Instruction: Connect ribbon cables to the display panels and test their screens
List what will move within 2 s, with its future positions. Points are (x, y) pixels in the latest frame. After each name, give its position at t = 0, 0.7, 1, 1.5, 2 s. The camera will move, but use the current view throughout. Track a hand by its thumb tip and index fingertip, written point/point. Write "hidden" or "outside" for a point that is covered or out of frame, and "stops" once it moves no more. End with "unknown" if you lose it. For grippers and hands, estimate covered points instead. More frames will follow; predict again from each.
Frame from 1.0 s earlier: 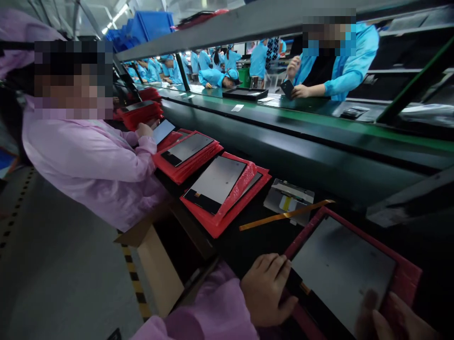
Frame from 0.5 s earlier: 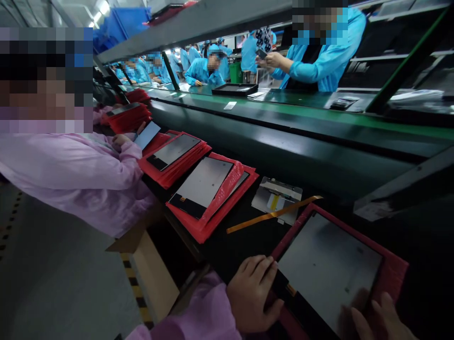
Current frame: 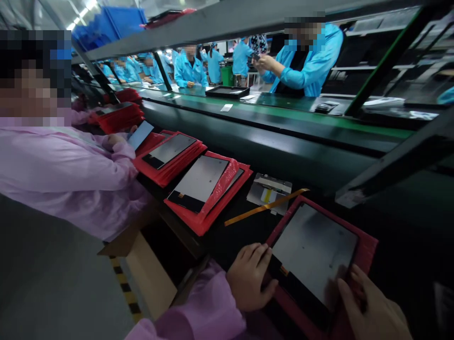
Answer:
display panel on red foam sleeve: (312, 257) (312, 257) (319, 264) (346, 278) (364, 286)
left hand: (278, 283)/(272, 251) (273, 283)/(279, 262) (281, 294)/(292, 273) (310, 316)/(314, 293) (322, 320)/(329, 297)
right hand: (344, 289)/(335, 274) outside outside outside outside

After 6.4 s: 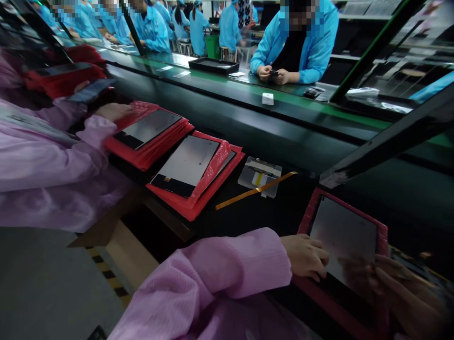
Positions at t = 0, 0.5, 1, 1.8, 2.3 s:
orange ribbon cable of yellow-edged tester: hidden hidden (395, 273) (411, 282) (398, 272)

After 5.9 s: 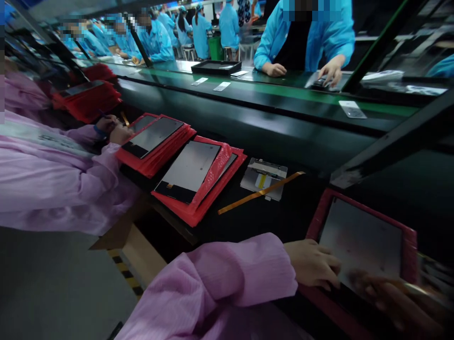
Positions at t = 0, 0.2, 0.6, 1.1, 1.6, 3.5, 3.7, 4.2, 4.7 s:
orange ribbon cable of yellow-edged tester: hidden (416, 289) outside outside outside outside stops
left hand: (333, 290)/(339, 288) (331, 289)/(337, 287) (331, 288)/(340, 290) (335, 289)/(342, 291) (318, 291)/(329, 286) (309, 293)/(311, 278) (303, 286)/(308, 275) (251, 195)/(252, 195) (234, 202)/(240, 186)

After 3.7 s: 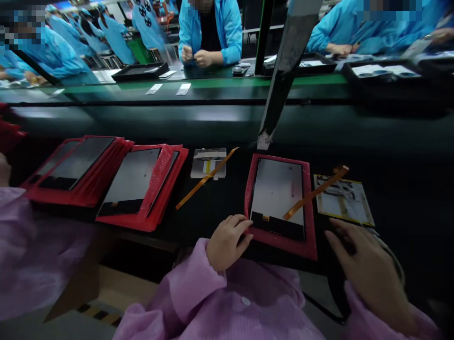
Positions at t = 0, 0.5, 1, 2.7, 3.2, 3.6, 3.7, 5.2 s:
clear tester box with ribbon cable: (209, 163) (209, 163) (209, 163) (210, 165) (206, 163) (212, 165) (212, 164) (220, 148)
clear labeled tester box with ribbon cable: hidden (48, 97) (48, 97) hidden hidden hidden (200, 232) hidden
left hand: (249, 231)/(252, 222) (200, 182)/(202, 181) (166, 190)/(176, 176) unknown
right hand: (329, 231)/(326, 222) (222, 191)/(220, 182) (213, 180)/(208, 174) (221, 176)/(217, 159) (207, 173)/(206, 175) (226, 156)/(228, 151) (227, 157)/(228, 152) (225, 152)/(224, 150)

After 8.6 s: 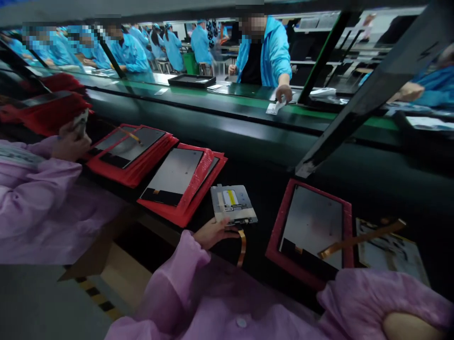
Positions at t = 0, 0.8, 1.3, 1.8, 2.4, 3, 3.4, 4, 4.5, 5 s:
clear labeled tester box with ribbon cable: (233, 204) (236, 204) (232, 204) (240, 203) (253, 192) (256, 189) (253, 183) (238, 171) (238, 198) (240, 200)
left hand: (230, 217)/(237, 214) (230, 216)/(238, 212) (227, 214)/(239, 211) (214, 198)/(242, 205) (229, 186)/(244, 191) (233, 190)/(237, 188) (229, 186)/(234, 186) (245, 198)/(230, 179) (252, 208)/(237, 197) (253, 207)/(238, 199)

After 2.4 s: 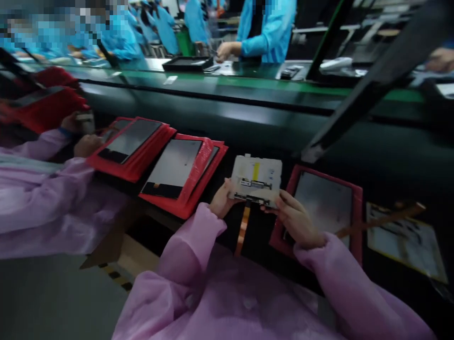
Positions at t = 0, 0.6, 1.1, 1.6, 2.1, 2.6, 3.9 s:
clear labeled tester box with ribbon cable: (255, 181) (258, 179) (255, 172) (237, 161) (239, 189) (242, 190) (255, 192)
left hand: (230, 176)/(246, 180) (234, 180)/(238, 178) (229, 176)/(236, 176) (245, 189)/(228, 170) (255, 198)/(239, 187) (256, 197)/(240, 189) (281, 234)/(280, 218)
right hand: (274, 196)/(268, 191) (277, 196)/(270, 196) (272, 202)/(264, 195) (281, 236)/(278, 236) (291, 196)/(292, 191) (295, 197)/(297, 189) (301, 193)/(301, 183)

